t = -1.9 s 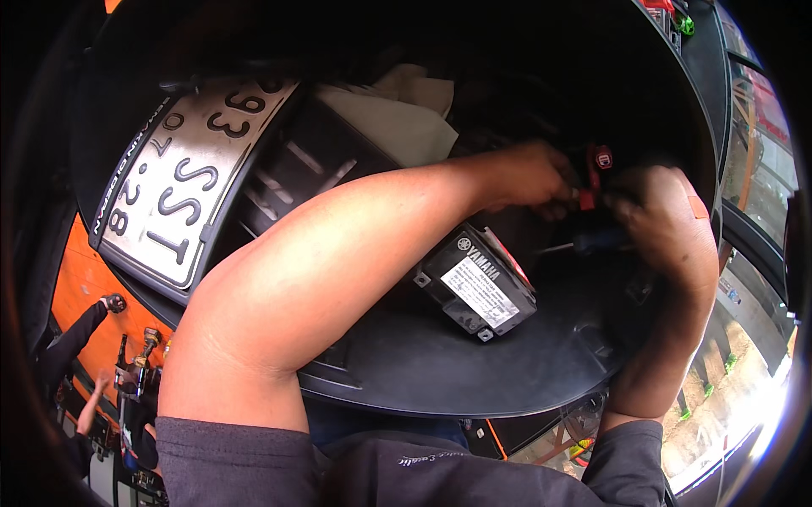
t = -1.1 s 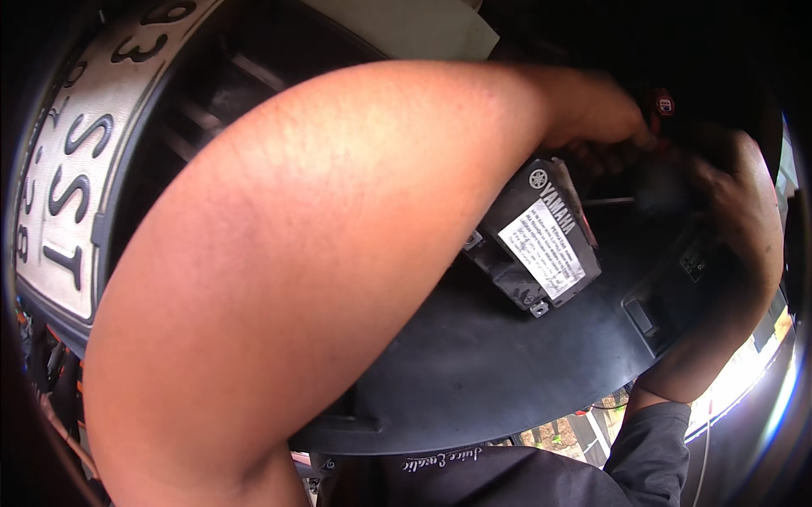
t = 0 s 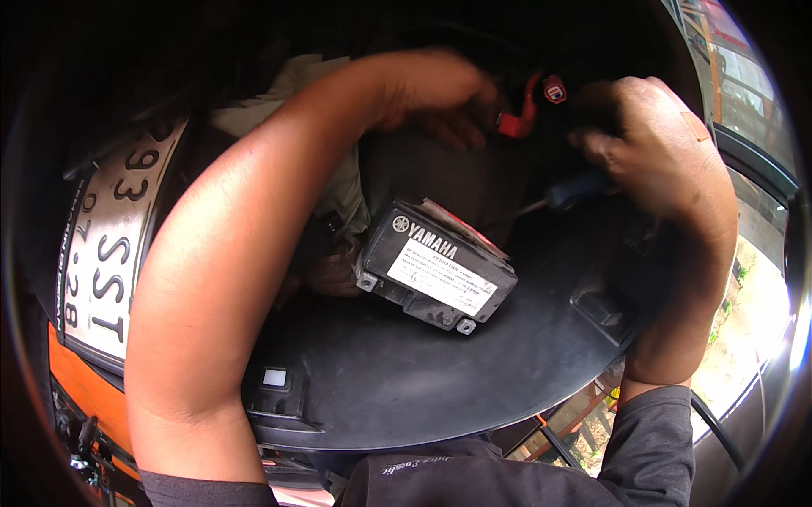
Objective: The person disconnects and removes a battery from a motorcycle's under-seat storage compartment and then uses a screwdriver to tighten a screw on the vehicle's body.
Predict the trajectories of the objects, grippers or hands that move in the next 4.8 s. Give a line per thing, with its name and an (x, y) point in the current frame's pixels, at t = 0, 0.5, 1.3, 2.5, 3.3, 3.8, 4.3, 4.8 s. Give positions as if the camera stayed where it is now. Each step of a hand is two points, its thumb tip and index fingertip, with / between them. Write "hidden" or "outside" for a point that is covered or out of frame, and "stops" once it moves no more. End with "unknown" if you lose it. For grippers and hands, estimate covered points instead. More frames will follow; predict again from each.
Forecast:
blue-handled screwdriver: (557, 196) (551, 194) (545, 187) (541, 183) (541, 179) (542, 176) (543, 173) (544, 169)
battery cable with red terminal cap: (514, 124) (557, 121) (557, 78) hidden (538, 88) (521, 104) (522, 110) (530, 111)
left hand: (503, 106)/(503, 112) (544, 125)/(539, 117) (546, 129)/(543, 101) (541, 101)/(530, 78) (534, 76)/(529, 65) (511, 72)/(501, 57) (352, 303)/(350, 277) (359, 293)/(359, 268)
right hand: (594, 138)/(590, 111) (576, 126)/(593, 130) (585, 109)/(581, 103) (572, 124)/(565, 110) (564, 102)/(560, 96) (541, 117)/(552, 102) (550, 113)/(559, 113) (555, 106)/(576, 93)

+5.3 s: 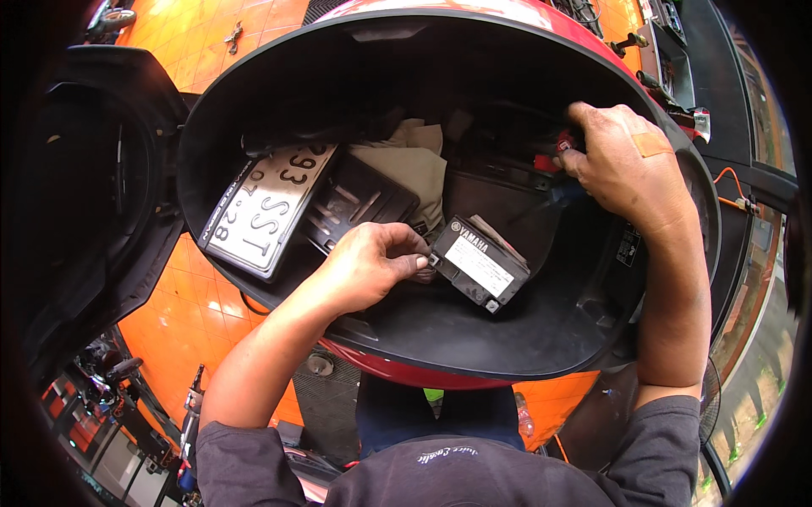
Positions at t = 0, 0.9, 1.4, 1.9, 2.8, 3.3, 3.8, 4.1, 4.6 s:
blue-handled screwdriver: (557, 196) (561, 194) (596, 178) (616, 174) (621, 182) (629, 182) (638, 178) (640, 178) (631, 184)
battery cable with red terminal cap: (546, 162) (552, 162) (570, 157) stops
left hand: (420, 263)/(420, 253) (425, 272)/(423, 260) (435, 276)/(430, 260) (426, 272)/(426, 252) (502, 166)/(516, 154) (492, 158)/(490, 142) (498, 156)/(492, 141) (486, 155)/(483, 140) (477, 156)/(476, 142)
right hand: (576, 152)/(585, 131) (578, 146)/(591, 112) (618, 137)/(633, 96) (638, 127)/(654, 90) (643, 132)/(651, 93) (643, 132)/(653, 96) (643, 125)/(660, 96) stops

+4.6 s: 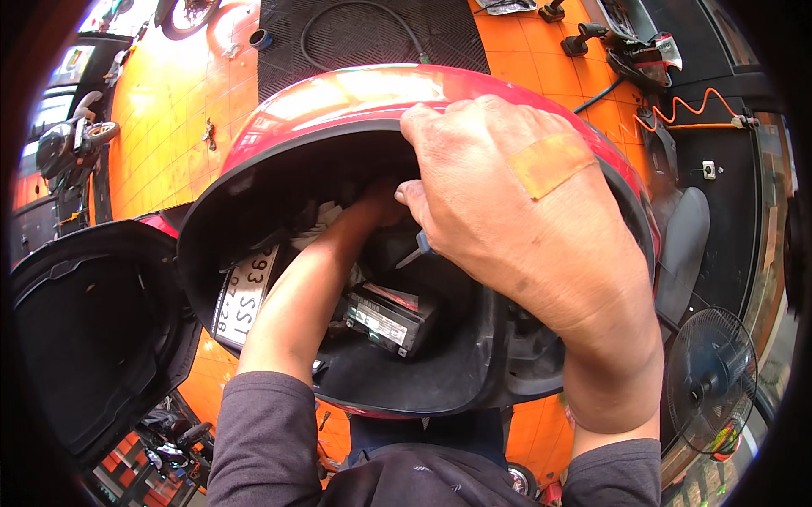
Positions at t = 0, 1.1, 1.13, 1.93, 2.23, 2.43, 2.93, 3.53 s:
left hand: (413, 198)/(412, 183) (422, 188)/(422, 178) (422, 187)/(422, 177) (427, 185)/(427, 171) (429, 187)/(423, 171) (426, 196)/(422, 180) (434, 189)/(431, 169) (421, 190)/(421, 179)
right hand: (432, 163)/(433, 118) (425, 185)/(420, 121) (427, 185)/(422, 120) (428, 182)/(434, 115) (435, 186)/(439, 120) (423, 191)/(424, 123) (435, 187)/(433, 117) (440, 186)/(433, 116)

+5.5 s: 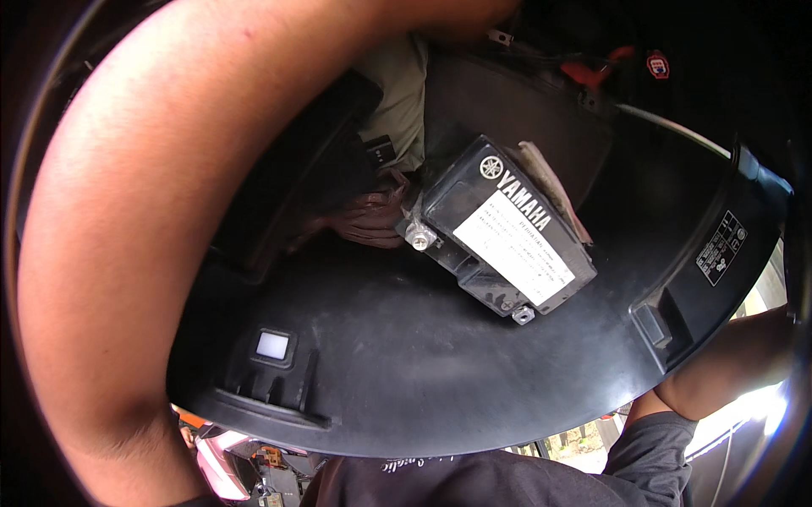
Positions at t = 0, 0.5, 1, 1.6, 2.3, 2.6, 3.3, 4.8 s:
blue-handled screwdriver: hidden hidden (739, 160) (722, 169) (719, 175) (717, 174) (717, 199) (740, 204)
black battery cable with dark terminal flap: (500, 37) (492, 30) (501, 38) (536, 74) (476, 43) (460, 36) (428, 55) (498, 30)
left hand: (473, 26)/(484, 22) (462, 15)/(479, 10) (418, 46)/(496, 23) (371, 99)/(479, 39) (409, 165)/(476, 108) (346, 122)/(409, 89) (379, 140)/(417, 83) (493, 342)/(535, 314)

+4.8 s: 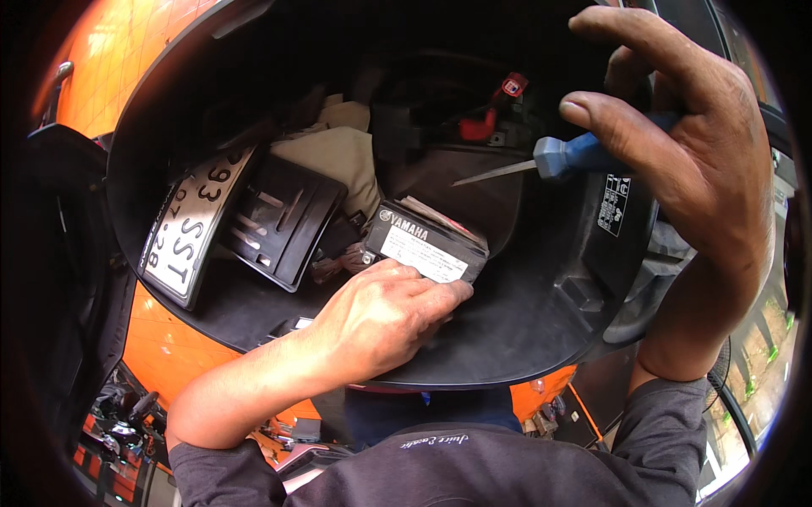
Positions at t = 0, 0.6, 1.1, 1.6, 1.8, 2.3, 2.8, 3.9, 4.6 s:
blue-handled screwdriver: (548, 158) (544, 178) (538, 179) (536, 175) (538, 171) (525, 176) (520, 172) (542, 156) (514, 162)
left hand: (442, 324)/(460, 298) (427, 323)/(438, 302) (435, 322)/(449, 302) (443, 323)/(454, 304) (449, 321)/(450, 304) (460, 329)/(451, 319) (468, 333)/(456, 319) (465, 341)/(455, 332) (460, 329)/(454, 320)
right hand: (590, 107)/(572, 24) (579, 126)/(564, 39) (578, 128)/(567, 42) (584, 124)/(566, 46) (582, 122)/(565, 52) (566, 126)/(556, 58) (558, 125)/(545, 63) (567, 106)/(566, 43) (545, 115)/(536, 61)

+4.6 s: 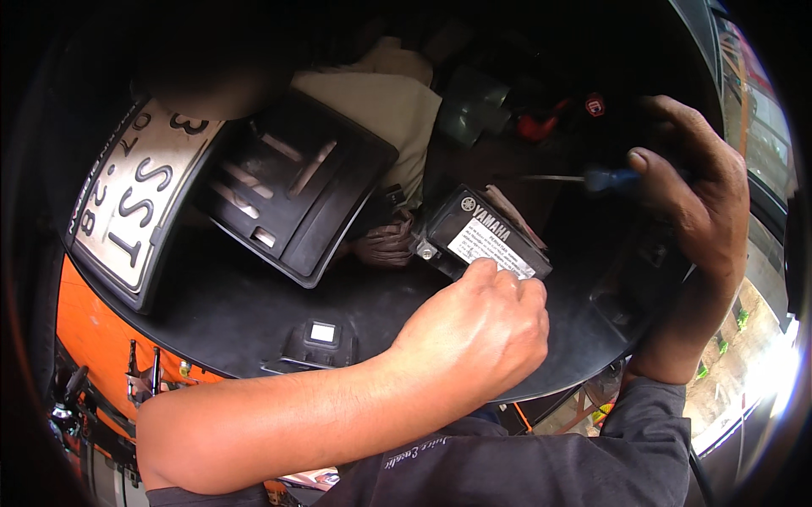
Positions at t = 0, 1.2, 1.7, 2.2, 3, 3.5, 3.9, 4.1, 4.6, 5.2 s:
blue-handled screwdriver: (594, 180) (605, 174) (615, 184) (664, 174) (679, 185) (670, 175) (670, 183) (672, 190) (662, 196) (670, 202)
battery cable with red terminal cap: (537, 127) (537, 127) (537, 127) (537, 127) (537, 127) (537, 127) (545, 109) (547, 108) (525, 125) (533, 122)
black plastic battery cover: (244, 45) (244, 45) (244, 45) (244, 45) (118, 108) (155, 36) stops
left hand: (499, 334)/(495, 324) (505, 336)/(496, 326) (492, 331)/(498, 313) (493, 144)/(473, 89) unknown
right hand: (641, 153)/(646, 105) (659, 156)/(663, 99) (662, 167)/(671, 107) (704, 162)/(724, 116) (705, 162)/(722, 114) (704, 160)/(715, 115) (720, 174)/(730, 124) (722, 183)/(737, 134) (720, 191)/(734, 137) (733, 197)/(739, 144)

